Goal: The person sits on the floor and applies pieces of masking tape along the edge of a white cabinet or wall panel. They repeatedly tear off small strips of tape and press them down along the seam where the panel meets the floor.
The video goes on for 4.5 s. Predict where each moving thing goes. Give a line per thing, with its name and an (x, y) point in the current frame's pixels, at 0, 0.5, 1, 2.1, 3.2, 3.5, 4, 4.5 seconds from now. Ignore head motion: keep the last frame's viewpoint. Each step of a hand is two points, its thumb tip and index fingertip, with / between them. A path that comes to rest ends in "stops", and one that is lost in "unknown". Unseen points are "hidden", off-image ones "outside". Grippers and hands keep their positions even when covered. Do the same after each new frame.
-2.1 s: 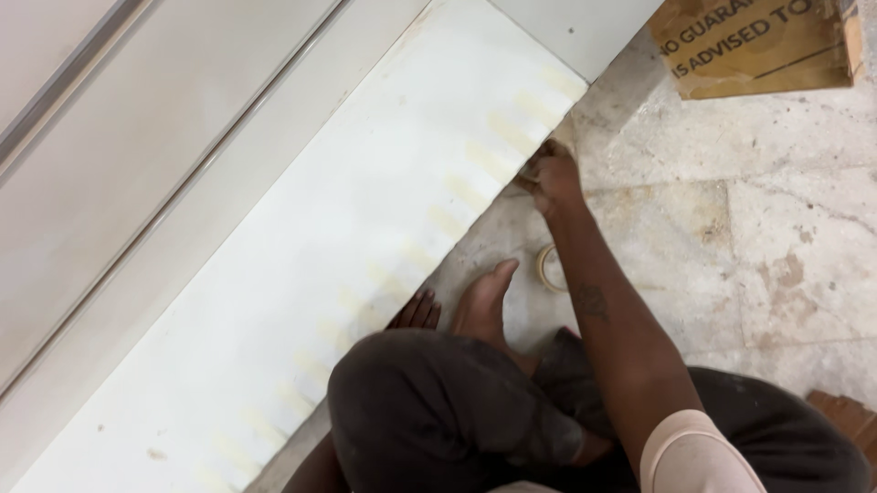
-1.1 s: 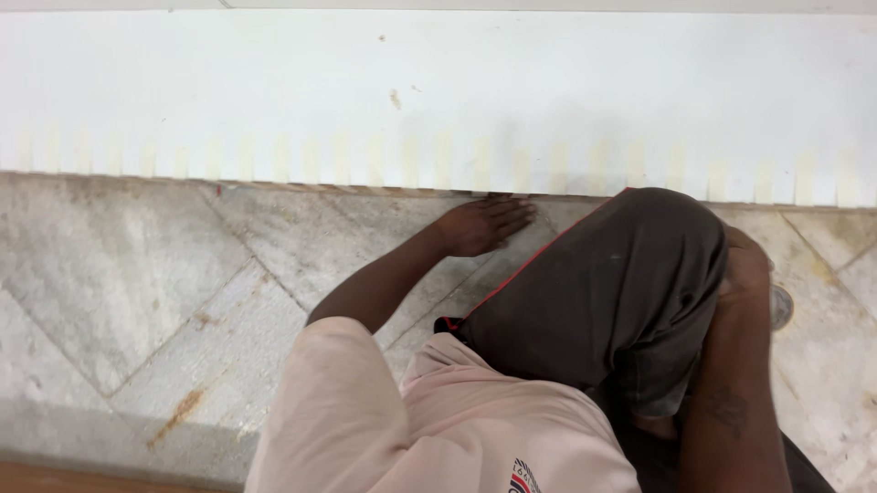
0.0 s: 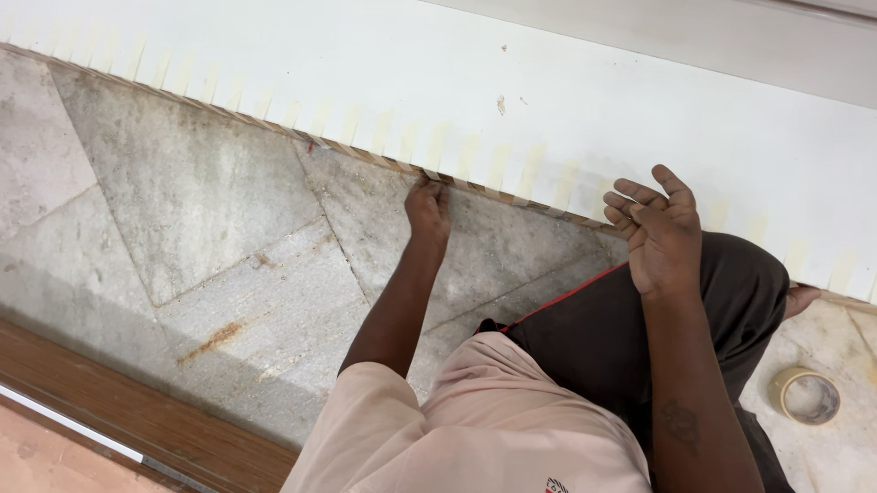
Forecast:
left hand: (436, 184)/(436, 168) (398, 164)/(374, 140) (395, 161)/(382, 143) (401, 160)/(390, 144) (377, 157)/(384, 148) (460, 185)/(462, 175) (478, 211)/(474, 196) (449, 185)/(442, 164)
right hand: (640, 206)/(656, 168) (635, 199)/(653, 161) (640, 200)/(658, 161) (629, 189)/(649, 148) (628, 185)/(639, 148) (628, 185)/(640, 147) (642, 186)/(655, 149) (638, 187)/(650, 149)

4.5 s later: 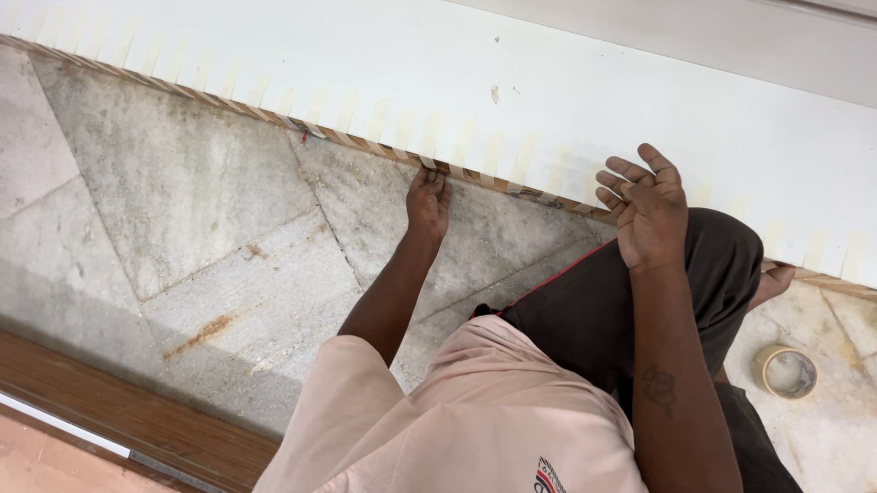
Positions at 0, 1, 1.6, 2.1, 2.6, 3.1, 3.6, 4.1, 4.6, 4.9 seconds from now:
left hand: (440, 180)/(433, 159) (318, 144)/(317, 131) (292, 139)/(284, 119) (415, 187)/(408, 168) (494, 209)/(495, 196) (533, 218)/(539, 206) (461, 202)/(464, 193) (430, 176)/(428, 161) (398, 172)/(393, 160) (346, 156)/(336, 136)
right hand: (629, 185)/(641, 148) (625, 195)/(635, 158) (633, 200)/(644, 165) (620, 191)/(632, 153) (620, 189)/(634, 151) (619, 187)/(634, 148) (621, 186)/(637, 148) (618, 184)/(635, 145) (622, 191)/(641, 152) (627, 206)/(646, 167)

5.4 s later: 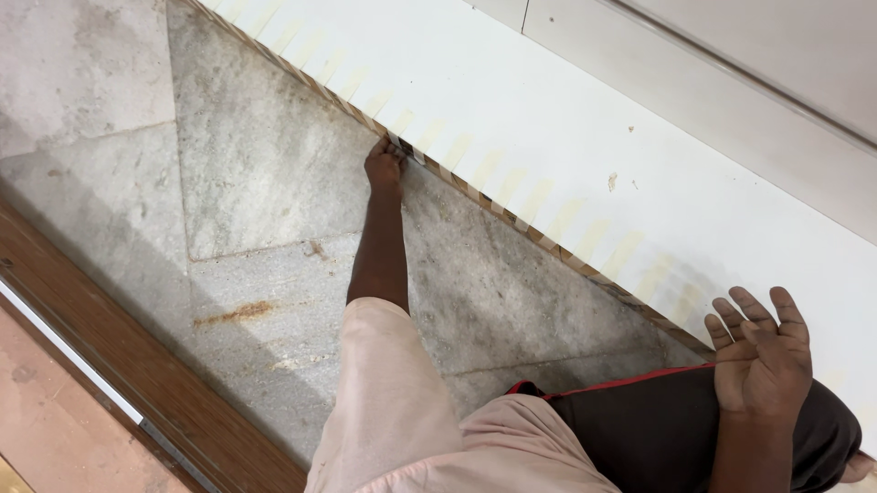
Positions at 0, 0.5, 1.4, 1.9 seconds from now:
left hand: (397, 152)/(395, 132) (451, 234)/(452, 247) outside outside
right hand: (749, 325)/(774, 294) (837, 383)/(856, 341) outside outside

